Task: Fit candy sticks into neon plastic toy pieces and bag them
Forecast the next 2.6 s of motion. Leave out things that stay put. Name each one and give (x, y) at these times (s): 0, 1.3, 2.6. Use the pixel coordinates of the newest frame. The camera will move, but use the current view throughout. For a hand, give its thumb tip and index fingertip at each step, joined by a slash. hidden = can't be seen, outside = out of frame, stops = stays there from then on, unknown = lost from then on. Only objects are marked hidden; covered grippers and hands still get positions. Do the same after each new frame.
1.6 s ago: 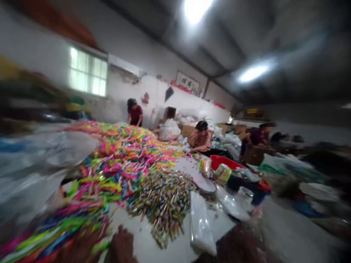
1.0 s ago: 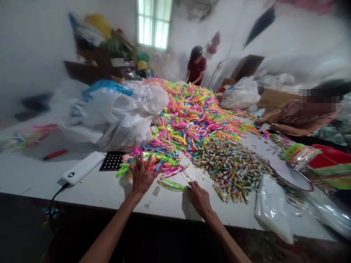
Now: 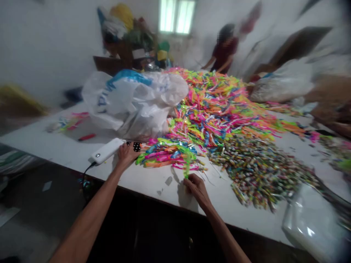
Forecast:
black perforated holder tray: (134, 147) (149, 184) (164, 185)
neon green plastic toy piece: (188, 162) (184, 161) (148, 195)
left hand: (141, 151)/(134, 145) (146, 187)/(142, 180) (155, 186)/(158, 185)
right hand: (185, 179)/(187, 183) (179, 178)/(181, 177) (191, 171)/(186, 166)

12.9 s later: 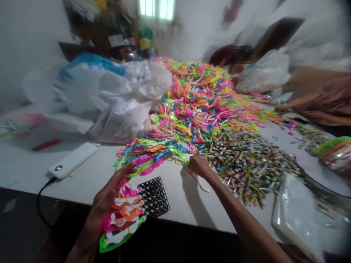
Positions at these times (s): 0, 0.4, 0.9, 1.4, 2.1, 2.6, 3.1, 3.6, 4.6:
neon green plastic toy piece: (179, 155) (166, 155) (145, 158) (143, 157) (130, 178) (132, 181) hidden hidden hidden
blue plastic toy piece: hidden hidden hidden hidden hidden hidden (173, 155) (178, 152) (167, 168)
left hand: (124, 183)/(133, 165) (134, 178)/(139, 165) (133, 175)/(137, 163) unknown
right hand: (192, 164)/(189, 166) (170, 176)/(169, 177) (151, 179)/(147, 177) (152, 177)/(149, 177) (145, 181)/(144, 184) (177, 152)/(171, 149) (167, 167)/(163, 167) (194, 155)/(190, 155) (165, 190)/(169, 192)

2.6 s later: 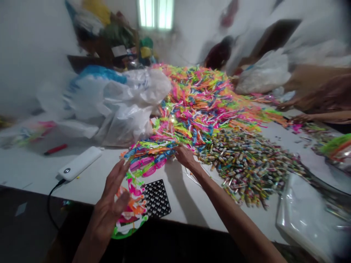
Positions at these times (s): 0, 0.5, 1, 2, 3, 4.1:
black perforated holder tray: (155, 199) (155, 199) (155, 199) (155, 199) (161, 193) (151, 198)
blue plastic toy piece: hidden (174, 157) (179, 154) (167, 168) hidden (167, 192)
right hand: (177, 154)/(171, 151) (168, 169)/(164, 169) (194, 157)/(190, 157) (166, 190)/(170, 192) unknown

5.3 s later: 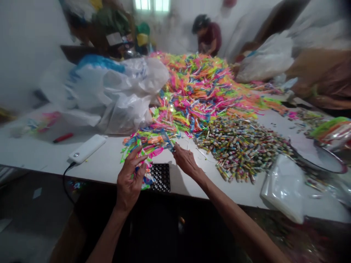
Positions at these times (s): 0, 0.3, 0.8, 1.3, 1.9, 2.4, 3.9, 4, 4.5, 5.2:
blue plastic toy piece: (167, 140) (166, 154) (155, 176) (147, 179) stops
neon pink plastic toy piece: (156, 152) (156, 152) (156, 152) (157, 151) (161, 148) (154, 160) (136, 173) (136, 173) (136, 173) hidden
neon green plastic toy piece: hidden hidden hidden hidden hidden hidden (151, 160) (157, 151) (153, 153) (141, 169)
left hand: (146, 165)/(149, 157) (148, 165)/(151, 160) (149, 167)/(153, 158) (148, 165)/(152, 160) (146, 164)/(152, 158) (150, 164)/(153, 153) (140, 173)/(142, 162) (140, 172)/(142, 162) (138, 171)/(140, 161) (141, 173)/(142, 157)
right hand: (176, 153)/(173, 150) (170, 172)/(169, 163) (160, 186)/(157, 170) (168, 157)/(161, 153) (171, 164)/(169, 161) (157, 173)/(156, 174) (168, 168)/(166, 168) (164, 171)/(165, 171) (166, 170)/(164, 170) (152, 175)/(150, 178)

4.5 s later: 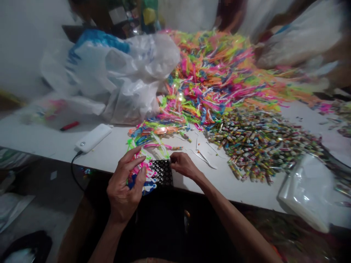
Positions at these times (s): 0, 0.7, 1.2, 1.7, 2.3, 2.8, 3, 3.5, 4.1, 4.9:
neon green plastic toy piece: (160, 148) (147, 165) (147, 167) (147, 167) (147, 167) hidden hidden hidden hidden hidden
neon pink plastic toy piece: (155, 147) (155, 147) (162, 144) (157, 151) (163, 143) (145, 152) (142, 151) (142, 151) hidden hidden
neon green plastic toy piece: hidden hidden hidden hidden hidden hidden hidden (164, 125) (167, 136) (149, 158)
neon orange plastic toy piece: hidden hidden hidden hidden hidden (165, 124) (163, 125) (167, 140) stops
left hand: (144, 169)/(147, 158) (147, 171)/(149, 154) (146, 169)/(149, 158) (143, 169)/(147, 158) (144, 168)/(148, 157) (149, 169)/(157, 151) (148, 168)/(155, 150) (147, 168)/(154, 153) (148, 169)/(156, 153) (149, 167)/(158, 152)
right hand: (173, 165)/(171, 165) (158, 170)/(156, 173) (180, 145)/(176, 144) (172, 159)/(171, 156) (159, 166)/(156, 163) (160, 165)/(157, 167) (174, 138)/(171, 139) (184, 134)/(181, 136) (161, 159)/(161, 160) (180, 131)/(175, 132)

